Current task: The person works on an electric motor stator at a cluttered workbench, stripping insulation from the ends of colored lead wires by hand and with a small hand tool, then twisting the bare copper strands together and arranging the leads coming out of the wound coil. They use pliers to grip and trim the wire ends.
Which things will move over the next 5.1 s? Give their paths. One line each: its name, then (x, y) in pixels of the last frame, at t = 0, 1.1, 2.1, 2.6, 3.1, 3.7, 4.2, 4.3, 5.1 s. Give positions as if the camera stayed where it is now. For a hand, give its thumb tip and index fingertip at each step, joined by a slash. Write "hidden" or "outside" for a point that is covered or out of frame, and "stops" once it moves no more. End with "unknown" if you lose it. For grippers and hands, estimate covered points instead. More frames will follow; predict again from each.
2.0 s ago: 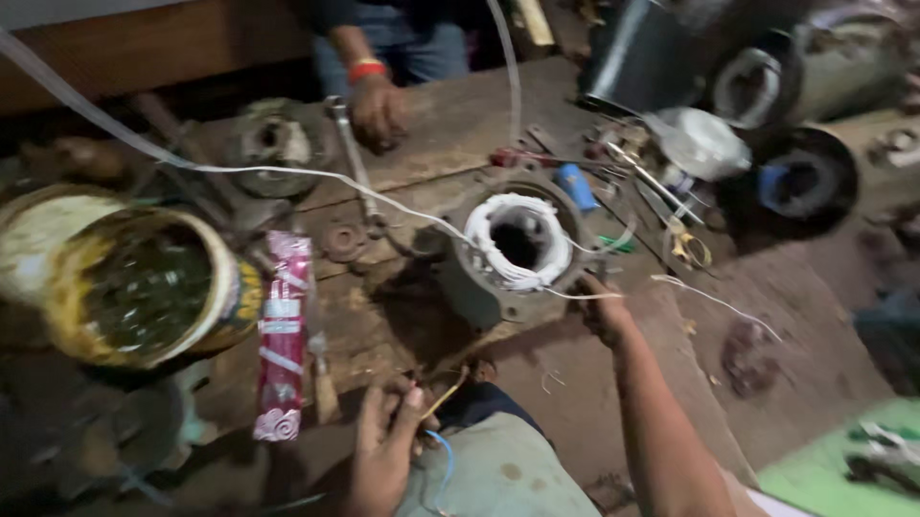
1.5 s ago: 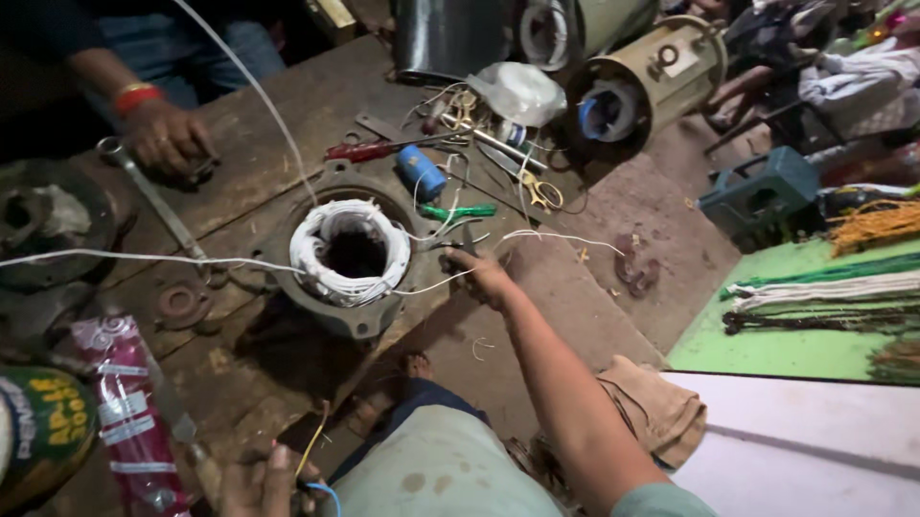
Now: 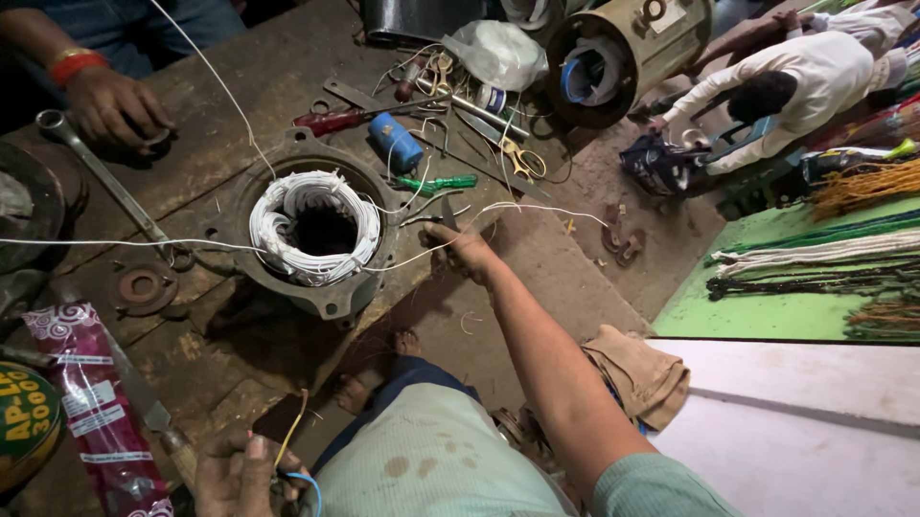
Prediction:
grey cable with red, yellow and blue leads: (279, 462) (279, 431) (361, 407) (352, 397) (359, 409) (370, 403) (364, 424) (355, 423) (390, 445)
flat metal blade: (448, 217) (446, 285) (394, 354) (387, 377) (375, 376) (386, 390) (453, 316) (452, 314) (387, 388)
left hand: (260, 434)/(256, 429) (273, 412)/(280, 404) (355, 397)/(348, 389) (340, 387)/(338, 379) (345, 392)/(354, 382) (349, 393)/(352, 380) (359, 404)/(362, 400) (345, 403)/(350, 396) (376, 437)/(372, 426)
right hand: (414, 213)/(412, 237) (424, 281)/(433, 267) (427, 346)/(407, 331) (407, 391)/(373, 347) (401, 389)/(380, 368) (410, 401)/(380, 363) (464, 354)/(435, 331) (462, 338)/(439, 322) (417, 413)/(395, 378)

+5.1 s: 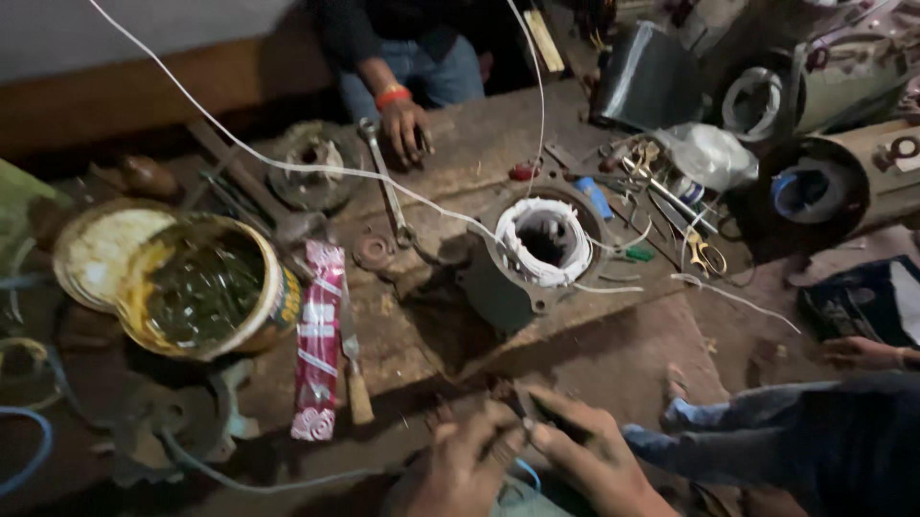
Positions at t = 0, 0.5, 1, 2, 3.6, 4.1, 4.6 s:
grey cable with red, yellow and blue leads: (517, 452) (474, 391) (495, 388) (531, 380) hidden hidden hidden
flat metal blade: (523, 405) (628, 409) (591, 408) (616, 345) hidden hidden hidden
left hand: (518, 434)/(514, 425) (481, 396)/(474, 375) (507, 396)/(496, 376) (535, 362)/(530, 364) unknown
right hand: (546, 438)/(530, 400) (614, 427)/(615, 402) (582, 427)/(592, 389) (629, 372)/(599, 332) (575, 406)/(529, 356) (535, 407)/(503, 388) (683, 340)/(658, 306)

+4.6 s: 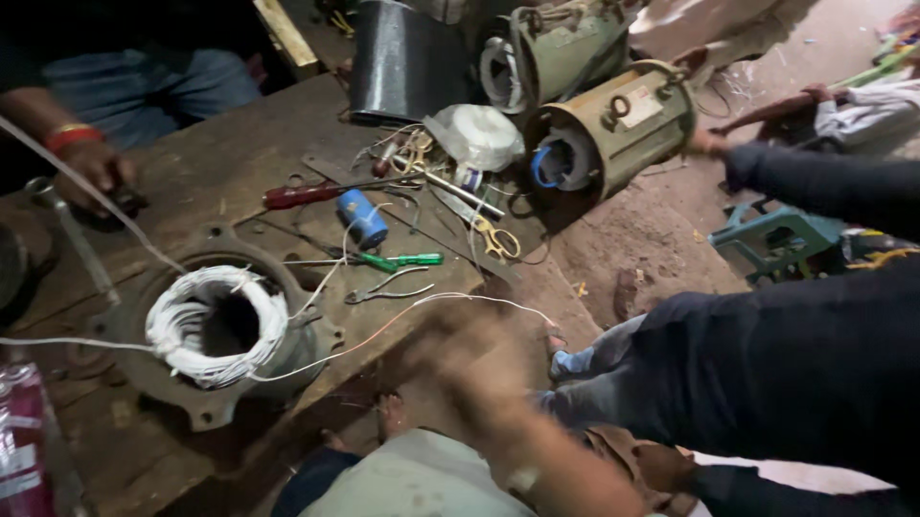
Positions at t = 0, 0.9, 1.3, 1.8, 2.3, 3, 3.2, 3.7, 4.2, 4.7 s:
grey cable with red, yellow and blue leads: hidden outside outside (247, 514) outside outside outside outside outside outside
flat metal blade: hidden (283, 461) hidden hidden hidden hidden hidden (305, 430) hidden hidden
left hand: (225, 484)/(226, 483) outside/(269, 506) (206, 512)/(237, 490) (253, 490)/(266, 463) (245, 497)/(264, 475) (236, 513)/(265, 473) (229, 515)/(259, 475) outside/(241, 478) outside/(224, 503) (211, 500)/(251, 466)
right hand: (410, 390)/(388, 352) (308, 492)/(281, 449) (440, 385)/(438, 353) (309, 478)/(246, 451) (295, 453)/(225, 421) (306, 477)/(234, 437) (308, 467)/(241, 436) (300, 449)/(263, 396) (312, 511)/(276, 504) (291, 486)/(229, 457)

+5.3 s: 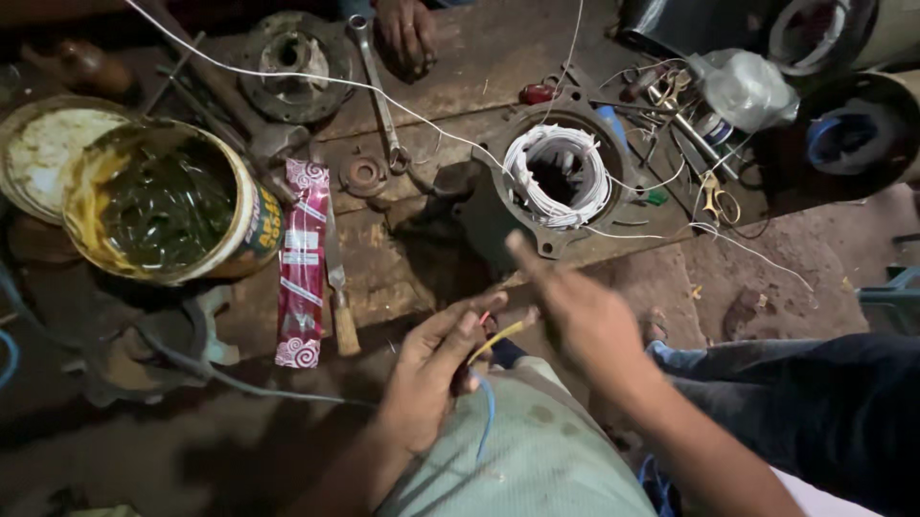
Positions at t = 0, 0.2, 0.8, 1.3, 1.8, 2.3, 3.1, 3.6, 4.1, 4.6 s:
grey cable with red, yellow and blue leads: (477, 352) (480, 354) (475, 313) (489, 354) (483, 350) (494, 322) (567, 318) (593, 328) (558, 328) (577, 330)
flat metal blade: hidden (570, 269) (555, 379) (577, 348) (587, 356) (624, 276) (655, 230) stops
left hand: (473, 327)/(498, 316) (460, 318)/(475, 310) (472, 317)/(458, 286) (492, 361)/(502, 349) (509, 376)/(502, 357) (499, 327)/(505, 334) (581, 341)/(573, 324) (616, 345)/(601, 311) (584, 310)/(583, 297) (594, 309)/(599, 284)
right hand: (548, 311)/(519, 249) (566, 301)/(569, 238) (516, 409)/(528, 364) (573, 357)/(569, 340) (570, 365)/(574, 350) (611, 267)/(609, 244) (616, 313)/(621, 303) (641, 339)/(629, 314) (694, 184)/(693, 148) (669, 283)/(669, 245)

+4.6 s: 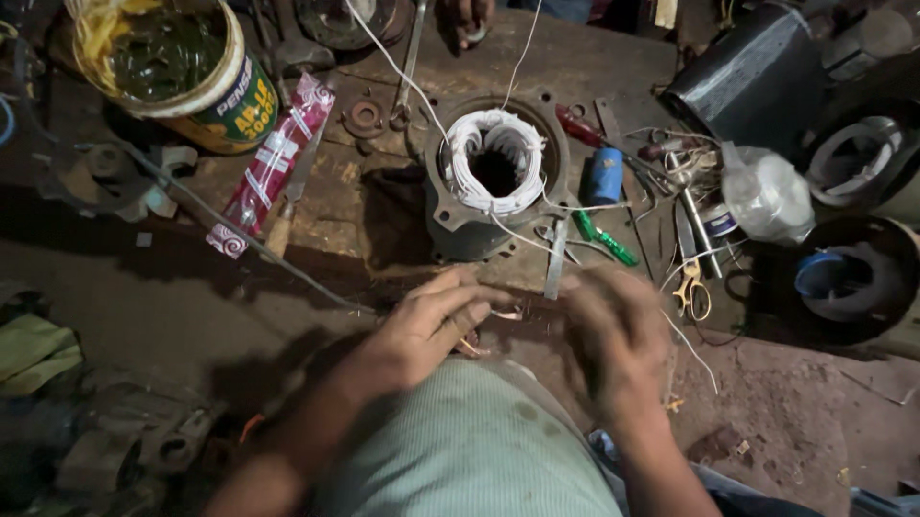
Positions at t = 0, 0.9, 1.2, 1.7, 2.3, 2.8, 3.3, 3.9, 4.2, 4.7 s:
grey cable with red, yellow and blue leads: (460, 325) (447, 312) (463, 290) (481, 286) (474, 285) (474, 287) (477, 283) (478, 287) (477, 292) (458, 328)
white coil lead wire with stripped section: (529, 243) (529, 243) (509, 264) (508, 254) (503, 247) (504, 245) (505, 243) (506, 245) (506, 252) (514, 264)
white coil lead wire: (586, 208) (593, 218) (526, 253) (519, 252) (510, 244) (510, 244) (512, 241) (515, 243) (514, 251) (524, 261)
left hand: (484, 313)/(503, 294) (492, 311)/(478, 287) (503, 274)/(499, 256) (518, 273)/(513, 268) (515, 280)/(508, 271) (510, 281)/(508, 267) (506, 278)/(508, 263) (515, 279)/(511, 263) (515, 290)/(512, 275) (475, 302)/(498, 286)
right hand: (564, 318)/(571, 275) (633, 229)/(642, 195) (552, 296)/(548, 279) (535, 303)/(535, 294) (530, 318)/(527, 302) (525, 316)/(519, 301) (523, 311)/(519, 294) (524, 312)/(518, 299) (519, 321)/(516, 308) (522, 331)/(522, 320)

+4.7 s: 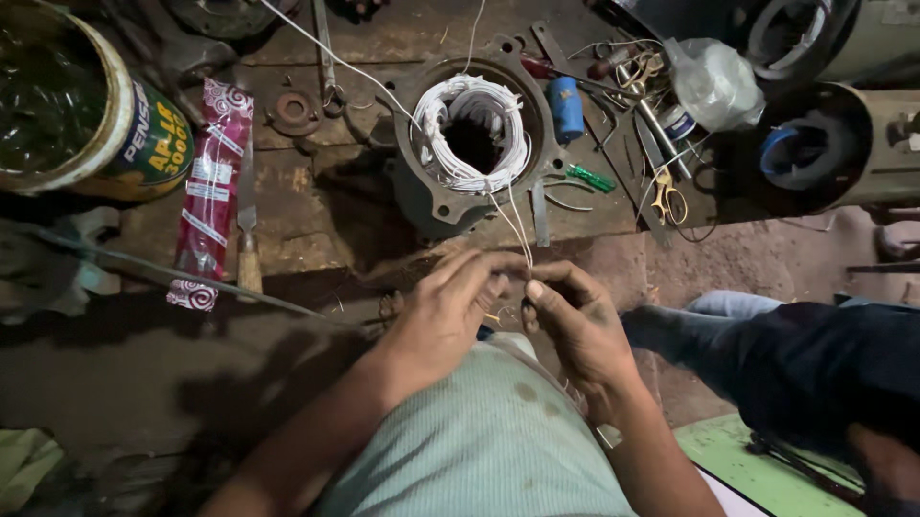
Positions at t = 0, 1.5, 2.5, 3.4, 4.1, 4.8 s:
grey cable with red, yellow and blue leads: (482, 313) (493, 287) (498, 283) (502, 272) stops
white coil lead wire: (520, 224) (533, 230) (534, 228) (540, 227) (532, 228) (530, 225)
left hand: (491, 282)/(508, 259) (531, 290)/(524, 272) (532, 279)/(529, 266) (533, 274)/(526, 258) stops
right hand: (534, 290)/(529, 278) (538, 303)/(534, 292) (553, 309)/(543, 274) (561, 266)/(549, 271) (555, 297)/(561, 283) (552, 298)/(551, 267)

